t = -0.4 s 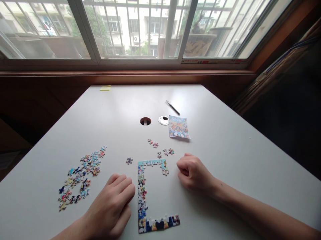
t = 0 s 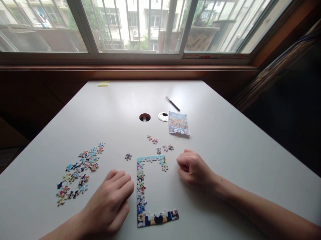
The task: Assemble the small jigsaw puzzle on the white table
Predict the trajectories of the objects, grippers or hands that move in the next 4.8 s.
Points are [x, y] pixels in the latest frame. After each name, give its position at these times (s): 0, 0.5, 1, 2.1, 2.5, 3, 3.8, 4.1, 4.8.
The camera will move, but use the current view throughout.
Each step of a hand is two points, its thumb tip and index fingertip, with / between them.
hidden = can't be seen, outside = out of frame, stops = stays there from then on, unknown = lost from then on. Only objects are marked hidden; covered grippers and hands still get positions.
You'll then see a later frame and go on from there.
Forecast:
pale multicolored puzzle piece: [159, 151] [159, 151] [159, 151] [159, 151] [159, 151] [158, 150] [174, 178] [174, 180] [171, 182]
right hand: [185, 170]/[191, 169] [179, 160]/[186, 164] [155, 137]/[155, 138] [145, 137]/[142, 136] [149, 141]/[148, 139] [160, 150]/[157, 152] [176, 184]/[173, 177] [177, 184]/[178, 180] [178, 184]/[174, 183]

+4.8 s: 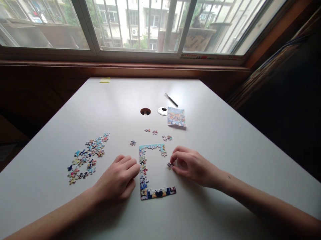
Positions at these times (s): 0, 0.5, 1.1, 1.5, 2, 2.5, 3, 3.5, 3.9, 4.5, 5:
pale multicolored puzzle piece: [170, 165] [164, 158] stops
dark multicolored puzzle piece: [133, 143] [133, 143] [133, 143] [133, 143] [133, 143] [133, 143] [133, 143] [135, 136] [157, 140] [171, 152] [173, 155]
right hand: [175, 166]/[172, 165] [170, 160]/[167, 159] [173, 161]/[166, 162] [172, 163]/[166, 163] [173, 161]/[164, 162] [171, 159]/[165, 164] [143, 142]/[140, 143] [136, 138]/[134, 137] [157, 143]/[153, 139] [174, 156]/[168, 150] [177, 156]/[172, 156]

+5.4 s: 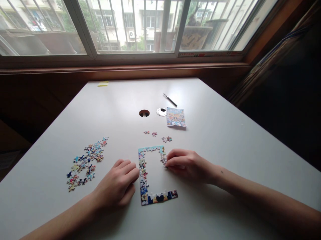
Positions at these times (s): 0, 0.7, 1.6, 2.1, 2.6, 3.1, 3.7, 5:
left hand: [130, 184]/[132, 185] [131, 183]/[133, 185] [145, 195]/[146, 162] [144, 194]/[146, 162] [143, 192]/[146, 162] stops
right hand: [172, 167]/[167, 171] [170, 168]/[165, 168] [169, 164]/[165, 160] [169, 165]/[165, 162] [169, 164]/[165, 158] [169, 164]/[164, 158] [170, 163]/[165, 154] [178, 151]/[181, 152]

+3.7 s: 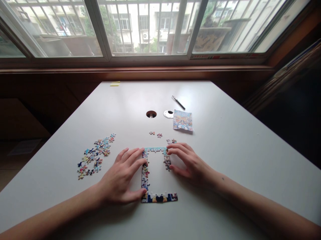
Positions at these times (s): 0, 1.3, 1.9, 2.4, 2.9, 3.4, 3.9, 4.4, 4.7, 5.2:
pink and white puzzle piece: [152, 133] [152, 133] [152, 133] [152, 133] [152, 133] [152, 133] [152, 133] [170, 167] [170, 173] [167, 172]
right hand: [172, 165]/[168, 156] [182, 155]/[185, 156] [183, 156]/[186, 157] [182, 155]/[185, 157] [182, 156]/[186, 157] [175, 153]/[176, 153] [154, 133]/[151, 136] [174, 166]/[169, 167] [177, 175]/[171, 174] [175, 177]/[168, 175]

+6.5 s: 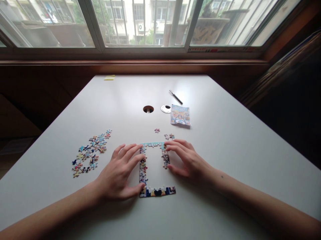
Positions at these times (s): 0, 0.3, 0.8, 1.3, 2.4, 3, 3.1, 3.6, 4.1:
blue and orange puzzle piece: [172, 137] [172, 137] [172, 137] [172, 137] [178, 142] stops
right hand: [170, 165]/[166, 151] [171, 165]/[166, 152] [171, 165]/[166, 151] [173, 162]/[170, 153] [181, 143]/[177, 143] [181, 144]/[176, 138] [182, 144]/[177, 139] [164, 129]/[160, 130] [159, 129]/[156, 127]

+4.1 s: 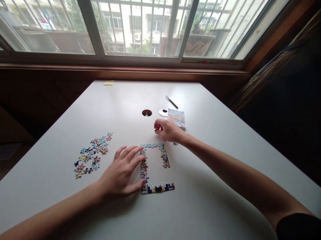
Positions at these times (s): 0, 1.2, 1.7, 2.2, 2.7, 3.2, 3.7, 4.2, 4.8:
reddish puzzle piece: [157, 129] [171, 167] [168, 170] [168, 171] [168, 170] [168, 170] [168, 171] [169, 168] [170, 165]
left hand: [143, 179]/[147, 160] [142, 175]/[146, 160] [142, 175]/[146, 160] [143, 176]/[146, 160] [143, 178]/[147, 160] [143, 181]/[147, 160] [148, 176]/[152, 170] [171, 170]/[167, 171] [165, 159]/[165, 163]
right hand: [157, 131]/[154, 129] [177, 170]/[171, 168] [174, 171]/[168, 172] [173, 173]/[168, 173] [173, 171]/[170, 167] [172, 171]/[169, 168] [177, 162]/[169, 164] stops

